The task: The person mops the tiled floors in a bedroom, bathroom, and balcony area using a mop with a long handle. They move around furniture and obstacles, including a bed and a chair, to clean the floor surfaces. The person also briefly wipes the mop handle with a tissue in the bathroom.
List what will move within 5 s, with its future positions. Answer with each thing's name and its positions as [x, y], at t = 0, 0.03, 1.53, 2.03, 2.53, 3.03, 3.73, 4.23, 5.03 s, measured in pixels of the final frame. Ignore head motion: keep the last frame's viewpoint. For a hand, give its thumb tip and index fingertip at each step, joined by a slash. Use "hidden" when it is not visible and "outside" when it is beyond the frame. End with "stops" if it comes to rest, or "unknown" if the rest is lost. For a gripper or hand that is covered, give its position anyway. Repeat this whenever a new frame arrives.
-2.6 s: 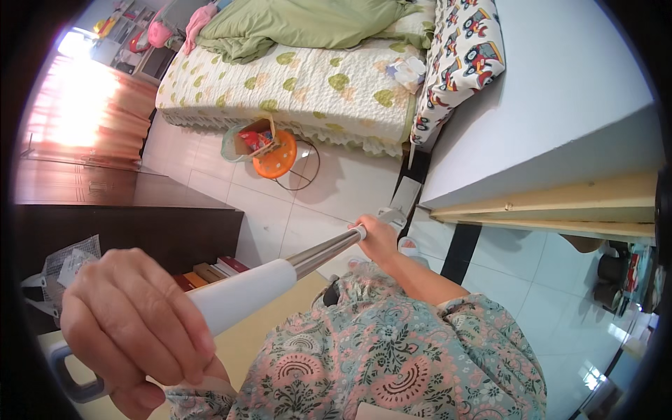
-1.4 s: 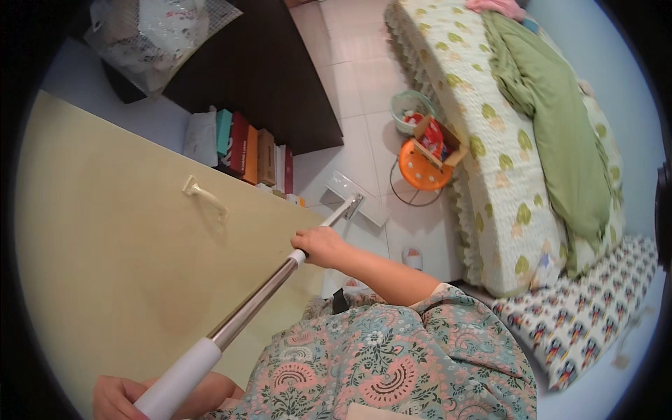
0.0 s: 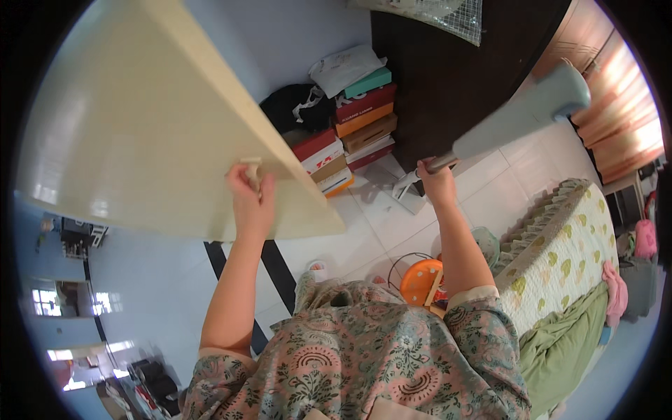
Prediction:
long-handled flat mop: [445, 161] [441, 161] [320, 256] [327, 256] [292, 292] [254, 321] [242, 327] [233, 367] [197, 314]
pale yellow door: [158, 142] [156, 147] [135, 339] stops
left hand: [268, 179]/[246, 168] [264, 188]/[243, 179] [276, 325]/[257, 291] [275, 312]/[273, 311] [217, 363]/[222, 366] [194, 394]/[202, 400] [197, 392]/[200, 395] outside [166, 368]/[160, 367]
right hand: [419, 164]/[424, 166] [418, 163]/[423, 165] [343, 238]/[344, 232] [355, 232]/[352, 229] [327, 267]/[325, 266] [287, 288]/[285, 290] [275, 290]/[273, 291] [265, 338]/[260, 337] [221, 282]/[221, 275]

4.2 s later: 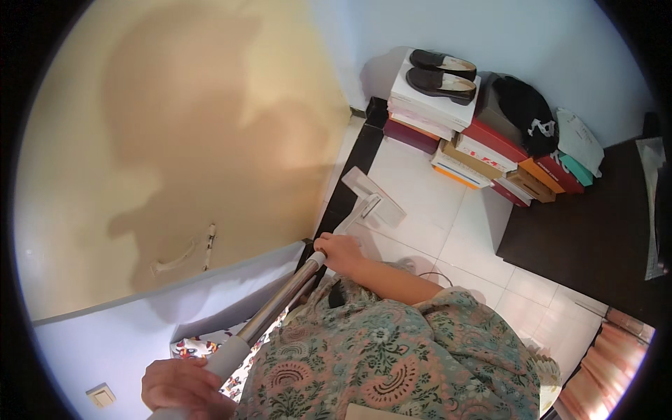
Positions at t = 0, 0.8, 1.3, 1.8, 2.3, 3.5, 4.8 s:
long-handled flat mop: [294, 286] [297, 183] [276, 183] [281, 177] [275, 163] [231, 22] [287, 13]
left hand: outside/[194, 398] [226, 259]/[214, 251] [165, 228]/[163, 216] [184, 222]/[180, 218] [169, 187]/[171, 177] [171, 28]/[160, 34] [296, 3]/[295, 8]
right hand: [324, 254]/[320, 250] [328, 159]/[336, 153] [315, 178]/[317, 171] [313, 169]/[314, 164] [308, 162]/[311, 157] [410, 29]/[410, 24] outside

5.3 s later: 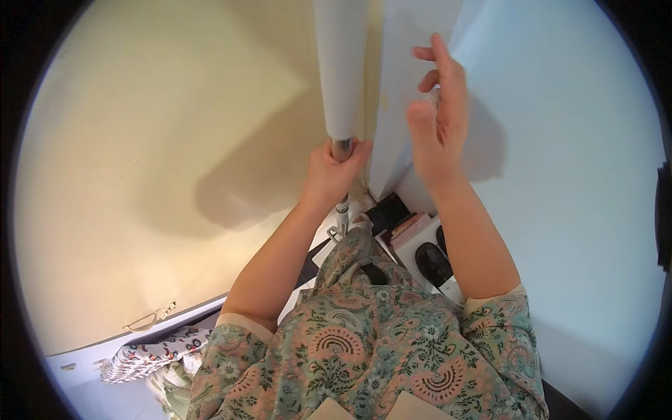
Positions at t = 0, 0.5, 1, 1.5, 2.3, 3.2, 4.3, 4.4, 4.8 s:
long-handled flat mop: [340, 147] [350, 128] [349, 135] [377, 139] [386, 120] [369, 128] [346, 156] [344, 164] [366, 188]
left hand: [365, 145]/[358, 153] [376, 135]/[364, 142] [373, 145]/[362, 157] [392, 141]/[382, 146] [400, 162]/[393, 165] [394, 168]/[389, 173] [388, 178]/[374, 161] [380, 191]/[372, 185] [398, 191]/[386, 200]
right hand: [386, 98]/[421, 46] [322, 67]/[347, 59] [322, 78]/[345, 63] [370, 82]/[380, 60] [387, 128]/[401, 102] [378, 145]/[392, 115] [359, 190]/[362, 133] [364, 210]/[367, 147] [485, 161]/[495, 159]

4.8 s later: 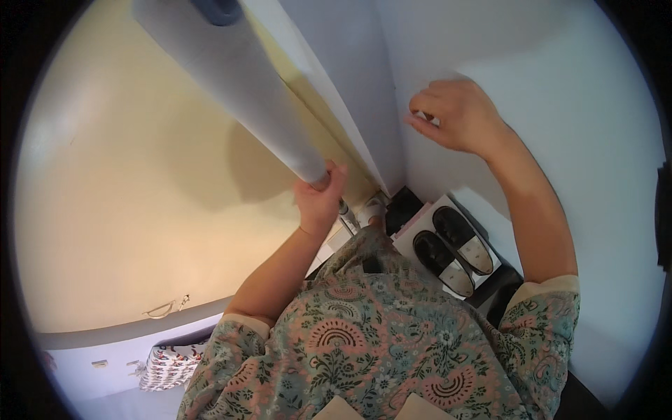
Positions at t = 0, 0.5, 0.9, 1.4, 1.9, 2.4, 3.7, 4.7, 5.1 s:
long-handled flat mop: [311, 168] [335, 174] [301, 172] [267, 209] [283, 197] [281, 181] outside outside outside
pale yellow door: [168, 184] [168, 184] [168, 184] [168, 184] [168, 184] [168, 184] [173, 262] [168, 316] [181, 383]
left hand: [341, 165]/[333, 176] [362, 172]/[352, 180] [324, 161]/[323, 177] [300, 191]/[294, 205] [324, 189]/[316, 201] [310, 172]/[303, 185] [151, 320]/[139, 315] [187, 367]/[172, 354] outside/[251, 408]
right hand: [415, 114]/[426, 109] [430, 128]/[438, 125] [444, 125]/[449, 124] [437, 121]/[441, 119] [442, 120]/[444, 119] [446, 117]/[446, 114] outside unknown

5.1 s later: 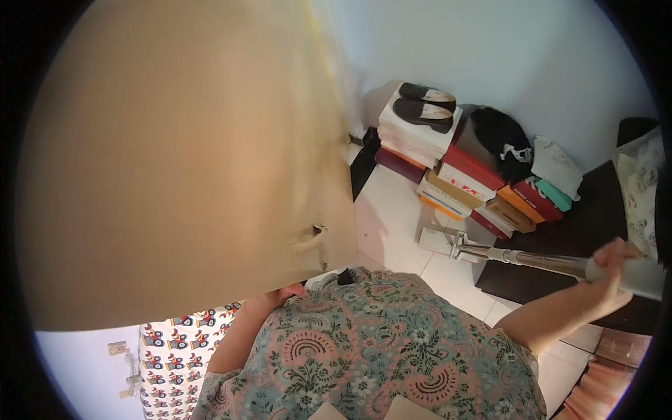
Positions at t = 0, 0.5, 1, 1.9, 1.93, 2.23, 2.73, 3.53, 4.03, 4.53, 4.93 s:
long-handled flat mop: [536, 260] [590, 268] [585, 279] [529, 203] [536, 201] [497, 178] [462, 242] [397, 216] [324, 146] [281, 130] [251, 140]
pale yellow door: [200, 157] [402, 54] [418, 34] [456, 67] stops
left hand: [306, 289]/[289, 254] [429, 216]/[439, 177] [511, 152]/[527, 115] [523, 137]/[558, 109] [531, 122]/[568, 91] [555, 116]/[602, 116] [451, 206]/[441, 172] [279, 55]/[289, 57] [235, 22]/[251, 21] [213, 8]/[227, 6] [163, 29]/[178, 24]
right hand: [616, 242]/[617, 246] [617, 239]/[613, 256] [616, 272]/[610, 284] [545, 189]/[550, 209] [542, 185]/[549, 203] [492, 191]/[505, 194] [453, 231]/[456, 235] [402, 217]/[406, 223] [352, 181]/[357, 187] [307, 162]/[313, 167] [296, 179]/[300, 178]

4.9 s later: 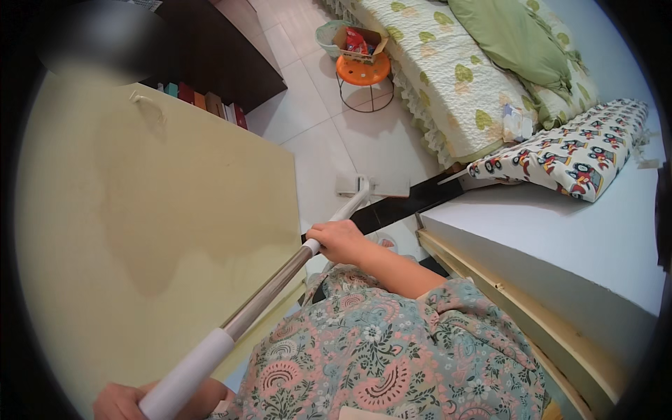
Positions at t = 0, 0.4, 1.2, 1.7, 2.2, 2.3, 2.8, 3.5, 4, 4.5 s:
long-handled flat mop: [281, 277] [352, 246] [258, 347] [254, 301] [266, 296] [270, 260] [326, 162] [315, 224] [302, 307] [273, 324]
orange round stool: [363, 71] [363, 71] [363, 71] [363, 71] [363, 71] [363, 71] [363, 65] [383, 108] [408, 177] [403, 169]
small cardboard box with red packets: [360, 43] [360, 43] [360, 43] [360, 43] [360, 43] [360, 43] [359, 35] [381, 76] [420, 151] [415, 142]
right hand: [323, 237]/[317, 233] [375, 202]/[371, 199] [304, 289]/[299, 286] [292, 251]/[284, 251] [302, 250]/[296, 248] [307, 220]/[299, 221] [344, 143]/[337, 140] [343, 188]/[338, 184] [341, 246]/[338, 240] [296, 288]/[292, 283]

